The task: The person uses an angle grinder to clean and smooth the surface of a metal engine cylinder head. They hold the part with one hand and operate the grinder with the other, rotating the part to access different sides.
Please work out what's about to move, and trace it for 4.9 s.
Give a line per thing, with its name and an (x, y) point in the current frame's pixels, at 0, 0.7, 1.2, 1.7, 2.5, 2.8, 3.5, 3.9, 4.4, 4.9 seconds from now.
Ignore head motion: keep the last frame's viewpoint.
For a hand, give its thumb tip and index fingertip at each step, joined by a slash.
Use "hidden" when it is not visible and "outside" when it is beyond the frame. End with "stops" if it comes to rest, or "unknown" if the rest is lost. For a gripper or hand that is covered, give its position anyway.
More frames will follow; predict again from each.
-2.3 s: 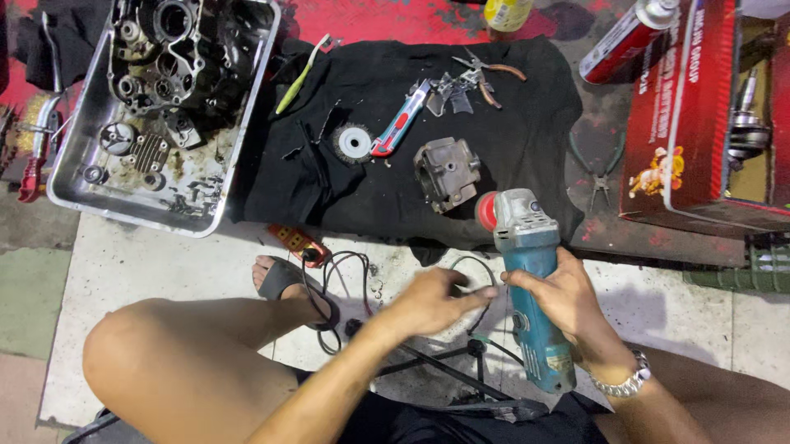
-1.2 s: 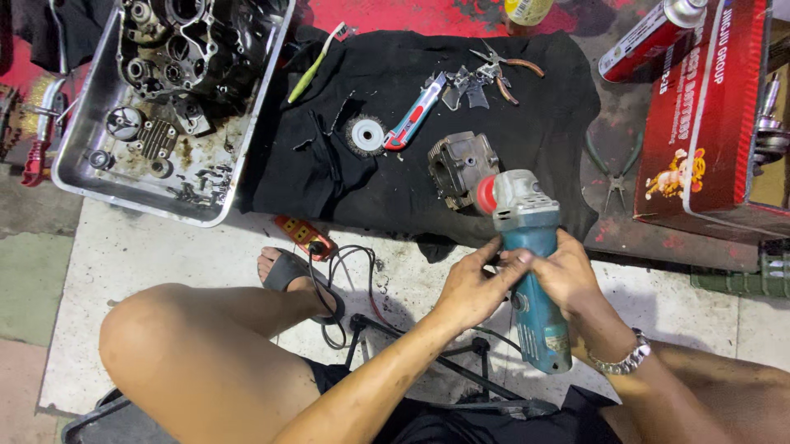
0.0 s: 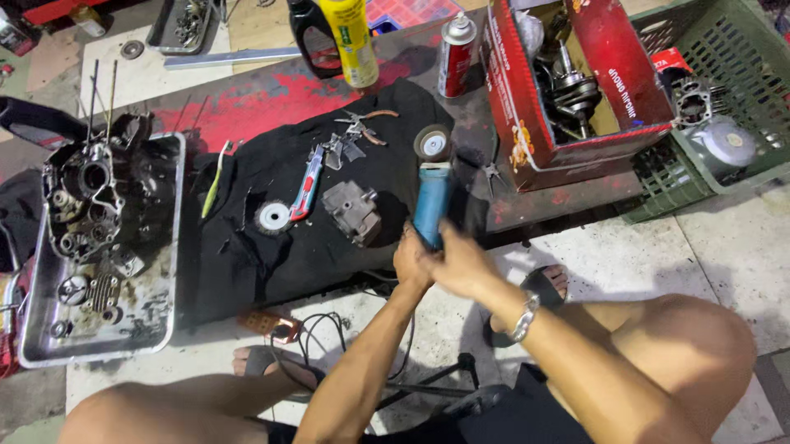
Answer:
teal angle grinder with wire cup brush: (431, 197) (443, 196) (443, 196) (443, 196) (443, 196) (443, 196) (444, 195) (448, 189) (463, 249) (458, 252)
finned metal engine cylinder: (353, 211) (365, 207) (358, 233) (360, 268) (361, 274) (360, 272) (349, 232) (338, 228) stops
left hand: (442, 242)/(407, 221) (395, 234)/(351, 196) (367, 262)/(316, 200) (360, 312)/(315, 230) (362, 314)/(315, 240) (361, 314)/(317, 243) (353, 261)/(327, 205) (444, 238)/(399, 205) (450, 315)/(439, 266) (440, 369)/(405, 289)
right hand: (423, 261)/(443, 223) (401, 285)/(404, 254) (417, 225)/(416, 242) (397, 252)/(385, 240) (401, 252)/(384, 256) (397, 250)/(383, 255) (396, 229)/(412, 214) (427, 225)/(441, 206) (433, 222)/(410, 227) (425, 230)/(405, 235)

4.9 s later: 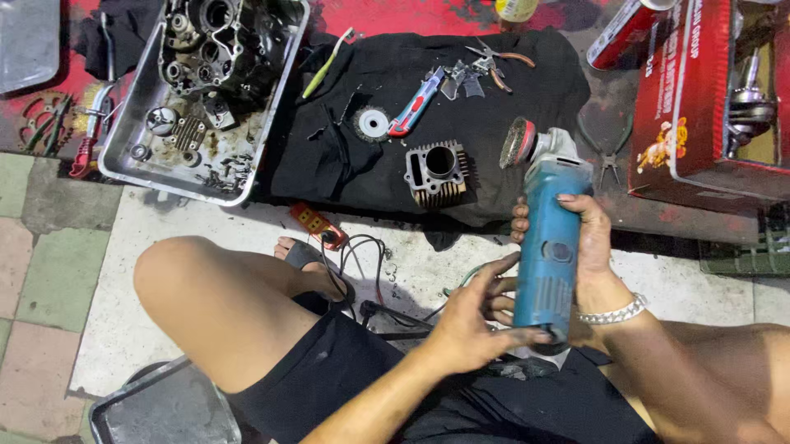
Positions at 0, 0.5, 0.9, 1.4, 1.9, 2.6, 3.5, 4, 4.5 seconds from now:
teal angle grinder with wire cup brush: (549, 234) (512, 256) (510, 253) (524, 243) (537, 239) (513, 245) (500, 246) (527, 231) (503, 204)
left hand: (543, 348)/(514, 254) (506, 275)/(515, 287) (492, 264)/(509, 288) (497, 254)/(509, 275) (507, 248)/(521, 271) (493, 258)/(508, 272) (481, 253)/(495, 271) (511, 239)/(525, 258) (488, 212)/(511, 223)
right hand: (561, 201)/(524, 199) (484, 250)/(497, 234) (468, 247)/(487, 221) (481, 242)/(505, 220) (489, 233)/(502, 216) (469, 247)/(491, 216) (455, 237)/(481, 217) (493, 224)/(530, 213) (476, 193)/(513, 182)

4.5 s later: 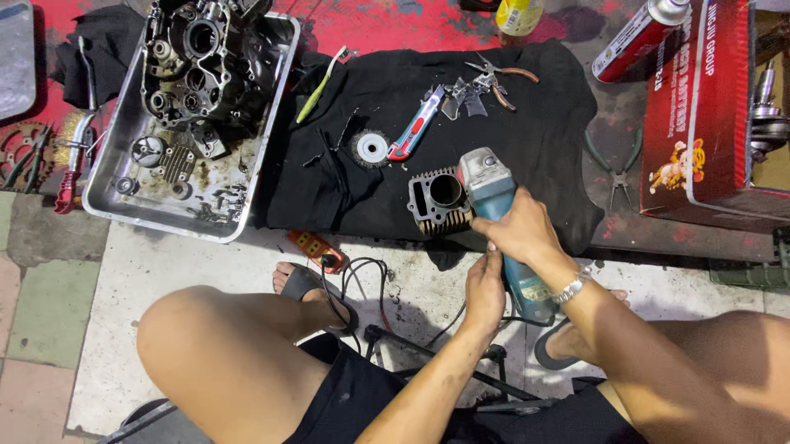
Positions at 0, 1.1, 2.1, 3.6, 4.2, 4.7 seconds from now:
teal angle grinder with wire cup brush: (504, 227) (570, 265) (534, 170) (528, 254) (518, 231) (511, 212)
left hand: (490, 243)/(514, 252) (576, 369)/(539, 280) (526, 222)/(499, 198) (571, 313)/(535, 269) (557, 289)/(525, 248) (549, 266)/(528, 237)
right hand: (477, 223)/(514, 209) (554, 235)/(555, 241) (514, 229)/(546, 211) (508, 260)/(538, 231) (498, 237)/(530, 210) (489, 216)/(524, 193)

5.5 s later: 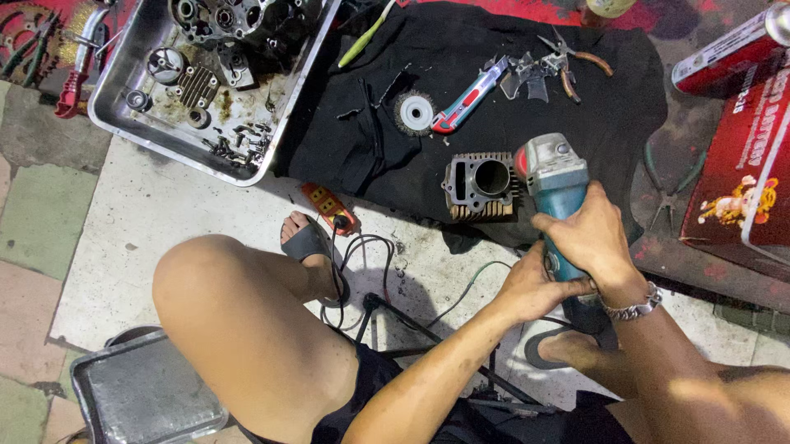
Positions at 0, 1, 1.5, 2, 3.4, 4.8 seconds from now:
teal angle grinder with wire cup brush: (564, 222) (558, 276) (546, 279) (552, 278) (506, 271) (492, 272)
left hand: (592, 290)/(562, 246) (601, 354)/(557, 304) (593, 353)/(554, 298) (597, 357)/(571, 309) (556, 340)/(515, 294) (542, 339)/(512, 286)
right hand: (538, 219)/(581, 198) (538, 284)/(569, 256) (525, 290)/(557, 255) (531, 291)/(563, 256) (488, 288)/(511, 248) (478, 292)/(506, 251)

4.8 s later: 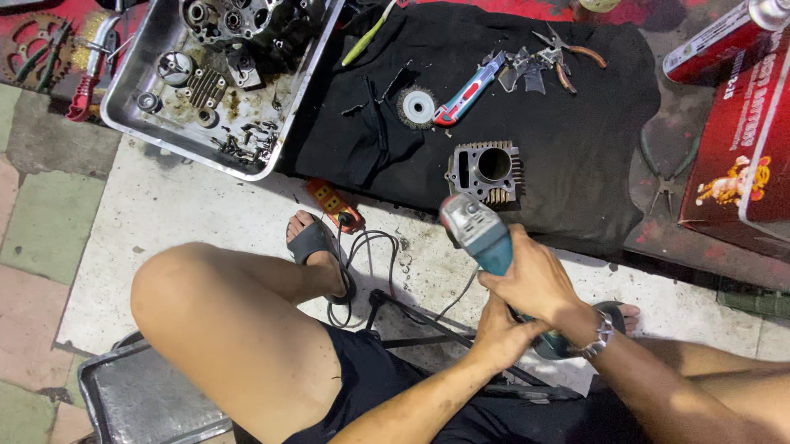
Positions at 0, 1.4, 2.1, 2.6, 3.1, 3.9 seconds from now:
teal angle grinder with wire cup brush: (499, 261) (590, 292) (607, 291) (607, 291) (597, 290) (615, 284)
finned metal engine cylinder: (485, 171) (483, 188) (498, 151) (488, 164) (510, 177) (536, 180)
left hand: (550, 326)/(519, 276) (504, 192)/(503, 140) (481, 116)/(472, 138) (469, 136)/(476, 165) (494, 144)/(466, 159) (545, 198)/(519, 145)
right hand: (485, 280)/(512, 240) (566, 280)/(591, 267) (586, 274)/(605, 267) (585, 273)/(604, 265) (574, 275)/(594, 267) (610, 260)/(612, 257)

